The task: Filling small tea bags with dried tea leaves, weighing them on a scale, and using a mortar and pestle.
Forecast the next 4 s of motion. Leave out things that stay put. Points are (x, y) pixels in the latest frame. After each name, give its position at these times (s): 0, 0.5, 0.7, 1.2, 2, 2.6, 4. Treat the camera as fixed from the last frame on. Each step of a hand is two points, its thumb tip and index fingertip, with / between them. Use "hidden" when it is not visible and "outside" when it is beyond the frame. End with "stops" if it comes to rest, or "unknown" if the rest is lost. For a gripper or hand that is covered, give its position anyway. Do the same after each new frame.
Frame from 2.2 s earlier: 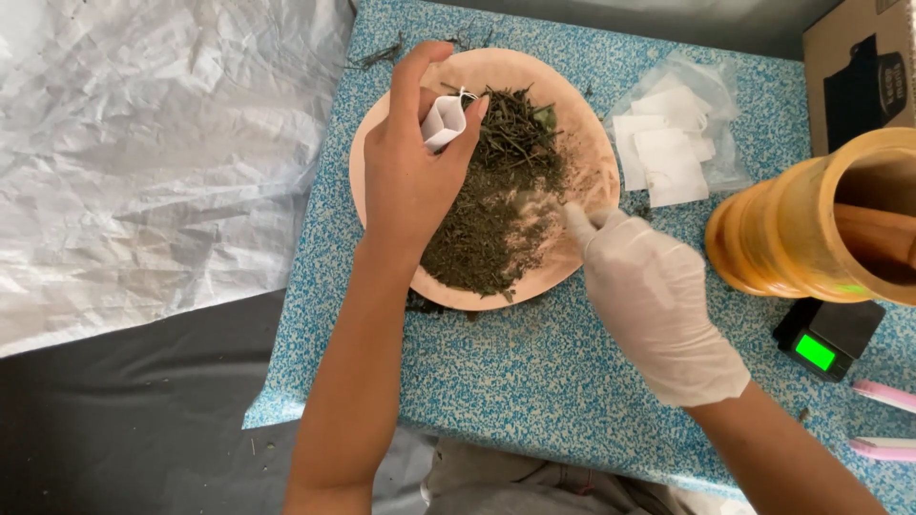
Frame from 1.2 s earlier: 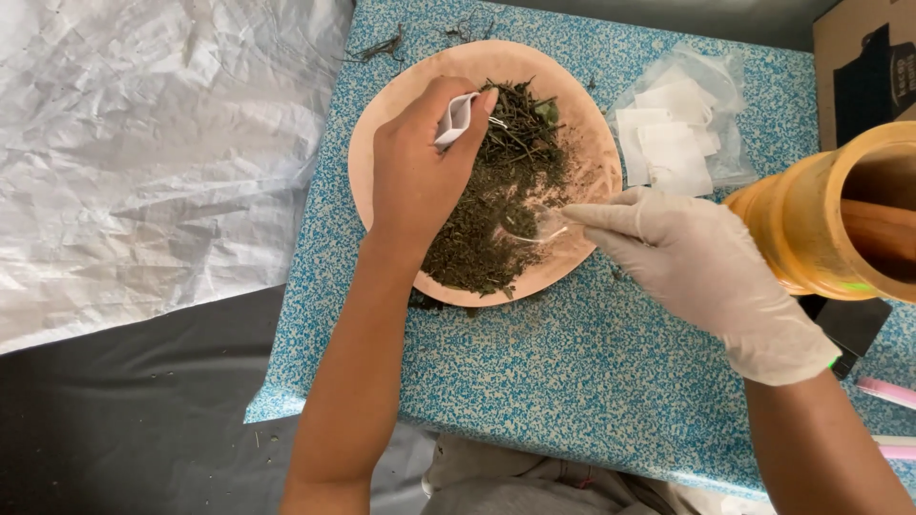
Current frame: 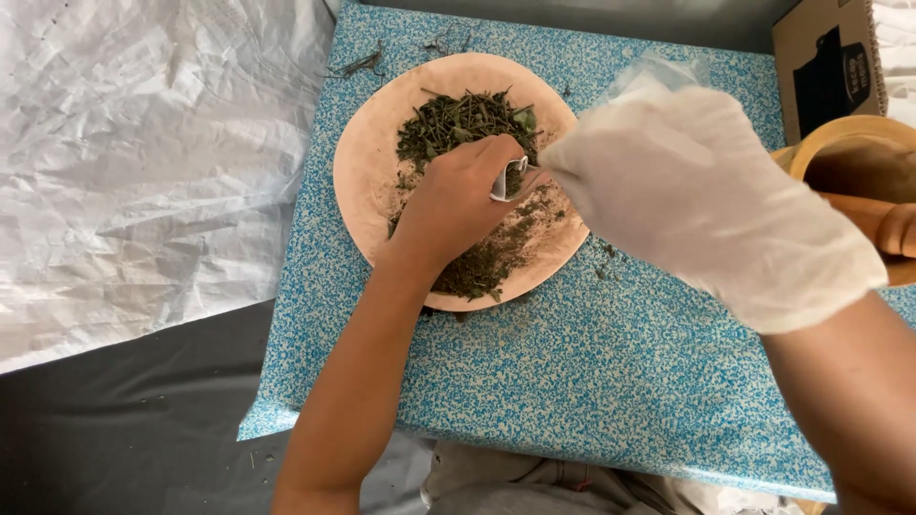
clear plastic spoon: (532, 176) (539, 180) (541, 182) (547, 186) (482, 202) stops
white tea bag: (508, 179) (510, 170) (513, 171) (439, 134) (713, 342) outside (824, 304)
left hand: (541, 179)/(514, 174) (544, 178)/(532, 166) (543, 174)/(529, 163) (503, 133)/(489, 138) (741, 363)/(755, 224) (739, 366)/(777, 342) (728, 366)/(760, 336)
right hand: (564, 167)/(587, 192) (595, 149)/(610, 144) (635, 147)/(650, 134) (608, 185)/(623, 201) (744, 339)/(748, 334) outside (875, 282)/(898, 274)

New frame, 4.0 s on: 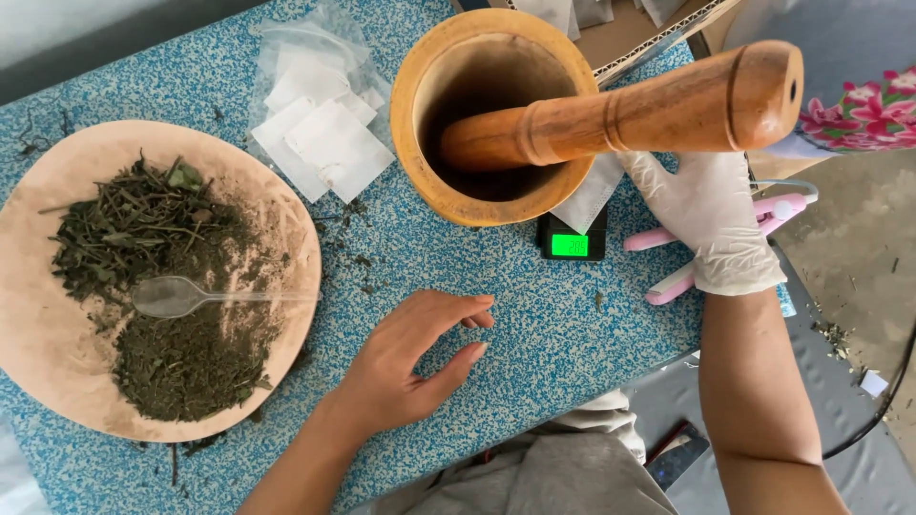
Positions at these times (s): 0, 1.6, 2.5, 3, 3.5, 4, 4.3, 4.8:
white tea bag: (588, 195) outside outside hidden hidden hidden hidden hidden
white tea bag: (341, 149) (341, 149) (286, 178) (258, 199) (298, 254) (342, 275) (377, 288) (350, 295)
left hand: (483, 349)/(493, 305) (441, 337)/(443, 310) (277, 260)/(313, 240) (248, 236)/(287, 233) (260, 262)/(256, 279) (340, 273)/(299, 240) (394, 300)/(369, 252) (315, 289)/(314, 266)
right hand: (626, 144)/(648, 119) (596, 268)/(568, 228) (332, 206)/(286, 191) (340, 242)/(261, 249) (340, 256)/(289, 261) (337, 276)/(310, 276) (361, 274)/(367, 305) (352, 324)/(343, 305)

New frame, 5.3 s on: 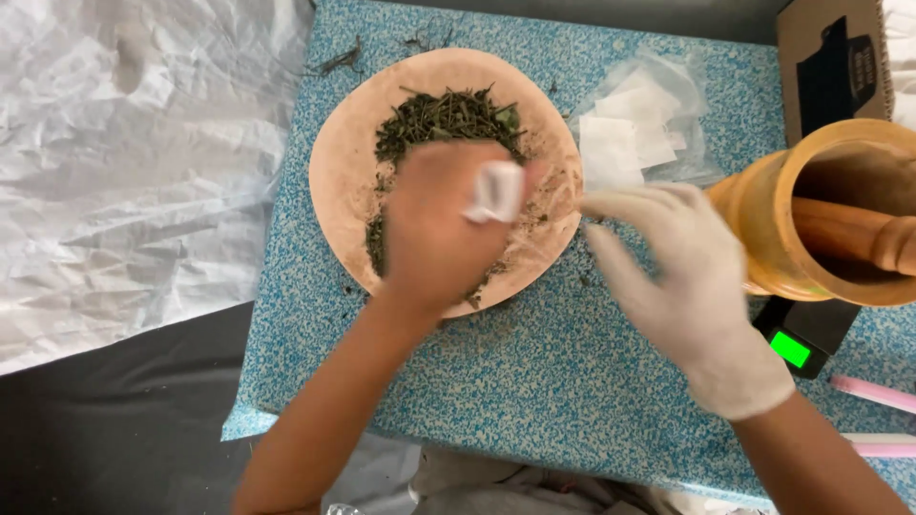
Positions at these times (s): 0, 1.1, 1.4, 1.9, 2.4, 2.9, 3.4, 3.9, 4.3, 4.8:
clear plastic spoon: hidden (470, 242) (482, 232) (504, 197) (518, 203) (532, 210) (497, 254) (480, 254) (506, 181) (506, 191)
white tea bag: (495, 193) (365, 140) (388, 146) (459, 192) (466, 204) (411, 158) (410, 160) (408, 159) (431, 168) (461, 189)
left hand: (547, 171)/(502, 220) (405, 125)/(378, 125) (425, 138)/(401, 127) (463, 191)/(471, 169) (482, 195)/(472, 190) (449, 148)/(428, 140) (447, 150)/(425, 143) (445, 147)/(422, 142) (467, 160)/(448, 154) (490, 177)/(472, 171)
right hand: (587, 227)/(579, 205) (490, 238)/(488, 223) (506, 233)/(503, 217) (535, 202)/(541, 184) (541, 173)/(553, 196) (578, 193)/(592, 195) (522, 211)/(562, 232) (508, 247)/(498, 235) (557, 178)/(533, 160) (548, 194)/(549, 169)

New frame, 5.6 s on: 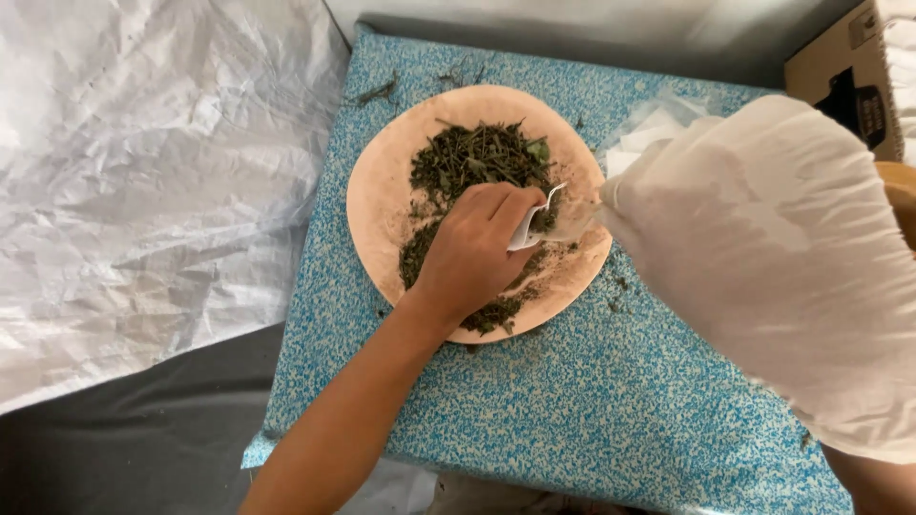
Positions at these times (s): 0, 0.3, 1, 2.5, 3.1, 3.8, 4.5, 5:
clear plastic spoon: (572, 219) (555, 213) (553, 239) (551, 212) (542, 233) (531, 258) (520, 278) (536, 210)
white tea bag: (532, 225) (531, 227) (468, 179) (507, 211) (502, 228) (423, 178) (439, 180) (474, 196)
left hand: (535, 224)/(543, 204) (556, 225)/(545, 203) (501, 176)/(484, 158) (529, 208)/(520, 191) (522, 219)/(508, 214) (462, 157)/(455, 175) (469, 152)/(458, 170) (470, 203)/(485, 186)
right hand: (732, 163)/(704, 227) (704, 174)/(672, 234) (581, 227)/(624, 221) (593, 212)/(602, 195) (538, 186)/(531, 180) (642, 210)/(636, 240) (547, 275)/(535, 263) (585, 214)/(577, 197)

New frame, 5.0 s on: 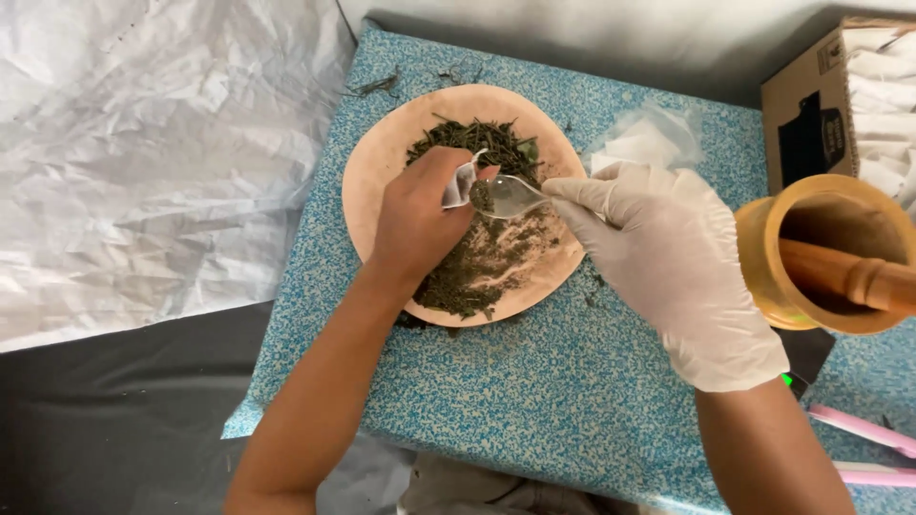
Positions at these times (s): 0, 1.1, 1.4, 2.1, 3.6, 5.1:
clear plastic spoon: (515, 197) (530, 220) (507, 231) stops
white tea bag: (459, 185) (426, 172) (476, 193) (722, 406) (868, 351) (868, 351)
left hand: (455, 191)/(470, 174) (430, 120)/(435, 119) (472, 140)/(512, 125) (707, 403)/(712, 396) (725, 379)/(740, 365) (718, 389)/(736, 378)
right hand: (558, 201)/(552, 187) (566, 224)/(566, 212) (537, 255)/(537, 195) (737, 414)/(729, 400) outside (802, 396)/(827, 391)

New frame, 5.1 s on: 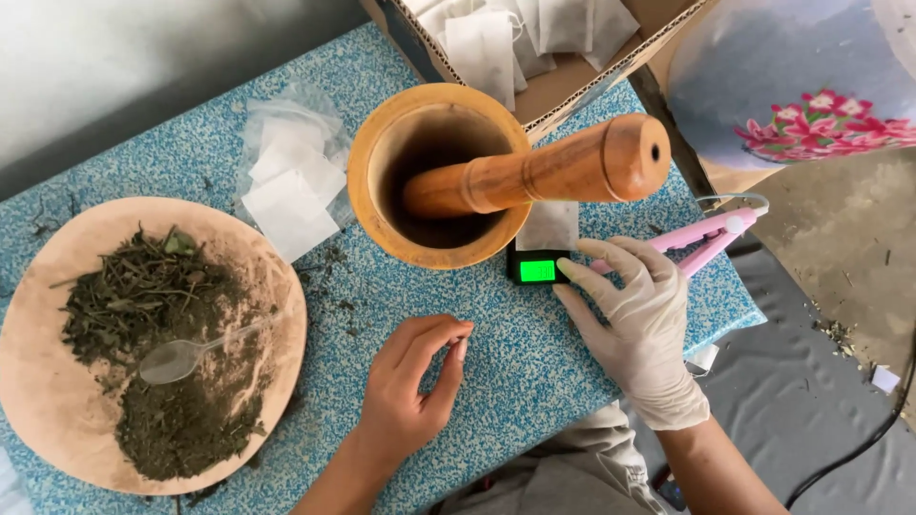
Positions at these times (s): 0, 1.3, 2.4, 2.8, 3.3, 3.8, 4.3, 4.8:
white tea bag: (548, 225) (482, 347) (540, 8) (537, 43) stops
white tea bag: (291, 215) (291, 215) (291, 215) (291, 215) (291, 215) (278, 216) (261, 317) (285, 359)
left hand: (464, 348)/(471, 326) (464, 383)/(468, 343) (468, 367)/(478, 349) (450, 364)/(462, 345) (360, 388)/(348, 363) (144, 366)/(118, 346) (219, 329)/(212, 326) (261, 374)/(235, 381)
right hand: (557, 276)/(566, 261) (524, 343)/(525, 325) outside (760, 100)/(735, 109) (408, 369)/(384, 339) (271, 250)/(263, 242) (303, 347)/(243, 336) (295, 337)/(256, 355)

